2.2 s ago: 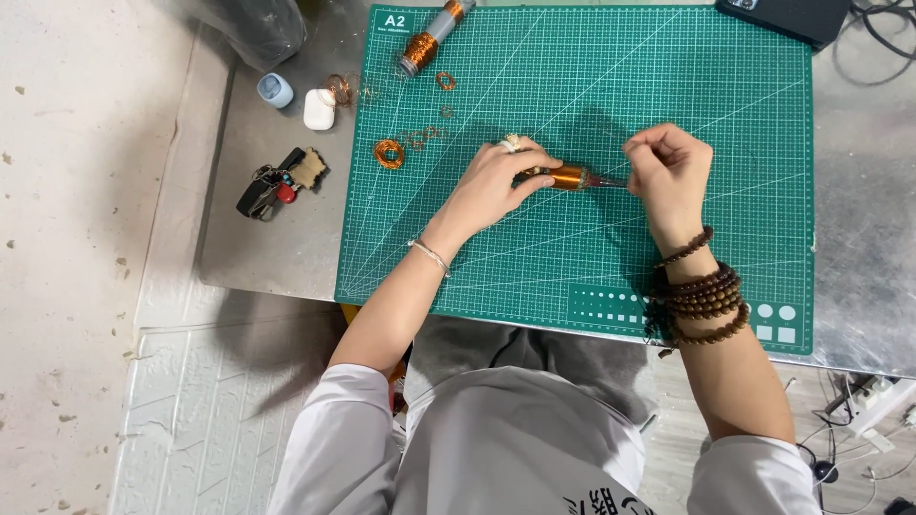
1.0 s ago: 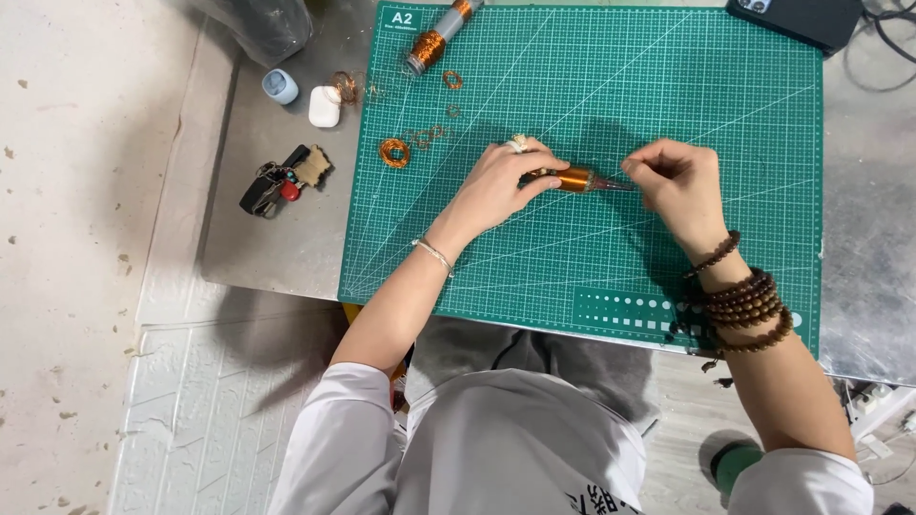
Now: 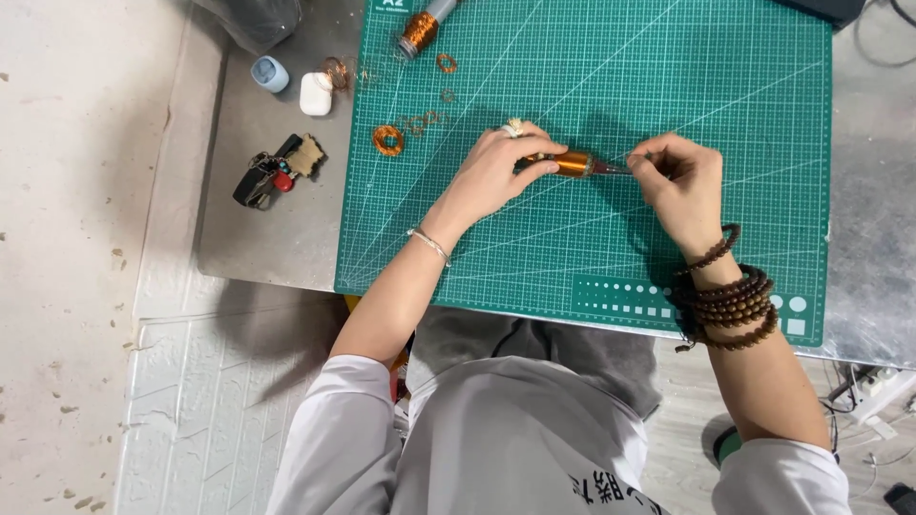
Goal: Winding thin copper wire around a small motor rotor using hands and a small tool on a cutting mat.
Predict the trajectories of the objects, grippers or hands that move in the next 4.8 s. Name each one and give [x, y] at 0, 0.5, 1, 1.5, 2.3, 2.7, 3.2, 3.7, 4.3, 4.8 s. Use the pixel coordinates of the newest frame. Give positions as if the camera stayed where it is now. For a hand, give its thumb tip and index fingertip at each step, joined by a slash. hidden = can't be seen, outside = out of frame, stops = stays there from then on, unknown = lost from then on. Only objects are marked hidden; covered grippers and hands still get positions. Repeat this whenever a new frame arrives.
right hand: [634, 158]/[628, 160] [631, 166]/[626, 169] [625, 165]/[618, 170] [625, 164]/[621, 168] [618, 168]/[614, 171] [625, 167]/[620, 172] [618, 169]/[615, 174] [624, 166]/[621, 169] [622, 168]/[620, 172] [615, 170]/[614, 176]

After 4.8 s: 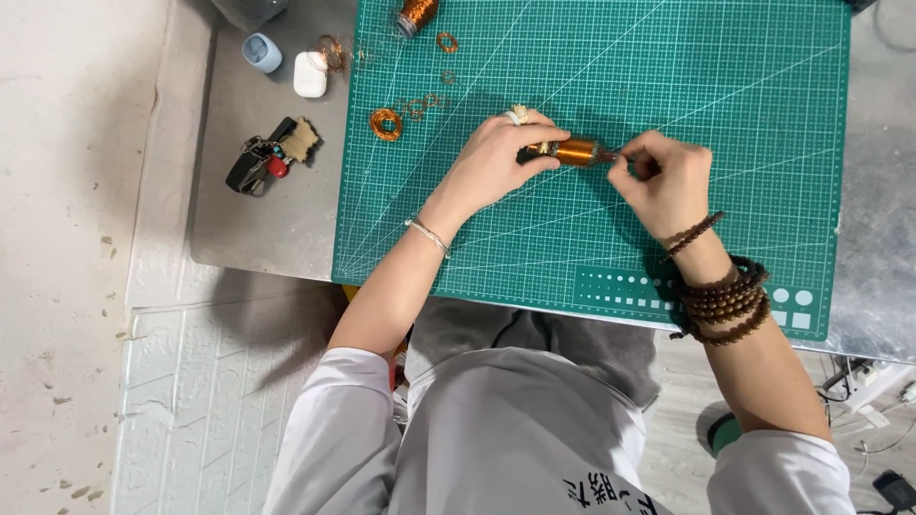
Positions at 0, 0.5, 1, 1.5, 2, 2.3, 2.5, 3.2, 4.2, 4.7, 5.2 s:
right hand: [623, 156]/[622, 162] [616, 154]/[612, 162] [626, 151]/[622, 155] [631, 149]/[627, 155] [625, 153]/[622, 160] [624, 152]/[621, 159] [615, 153]/[613, 160] [611, 156]/[609, 161] [616, 156]/[620, 164] [615, 157]/[618, 163] [604, 159]/[608, 163]

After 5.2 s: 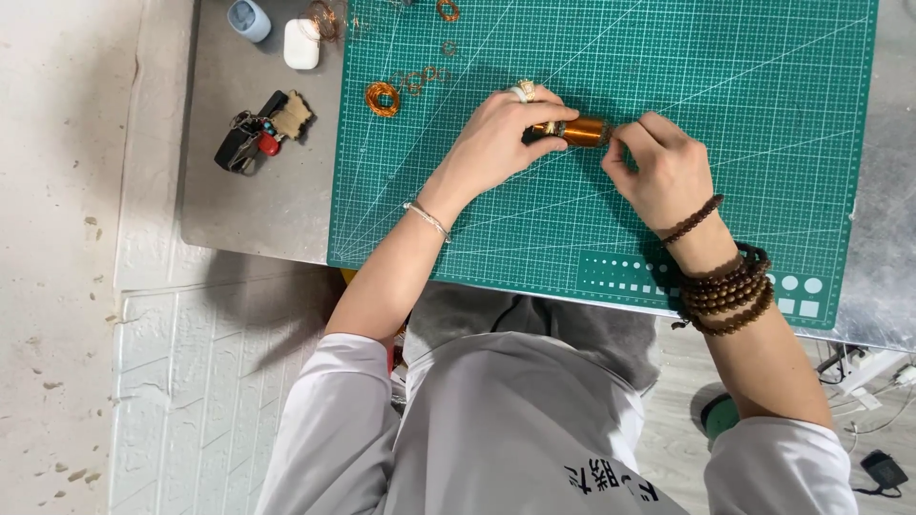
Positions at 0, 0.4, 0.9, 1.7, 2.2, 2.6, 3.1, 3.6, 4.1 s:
left hand: [564, 148]/[576, 113] [565, 147]/[571, 123] [563, 147]/[569, 123] [564, 149]/[569, 123] [564, 148]/[570, 124] [565, 149]/[573, 122] [564, 138]/[570, 120] [551, 125]/[553, 128] [507, 77]/[500, 80]
right hand: [614, 137]/[618, 142] [612, 135]/[612, 140] [622, 132]/[618, 135] [633, 133]/[631, 135] [626, 136]/[623, 139] [624, 138]/[622, 138] [618, 136]/[616, 132] [632, 128]/[619, 122] [618, 140]/[619, 122]

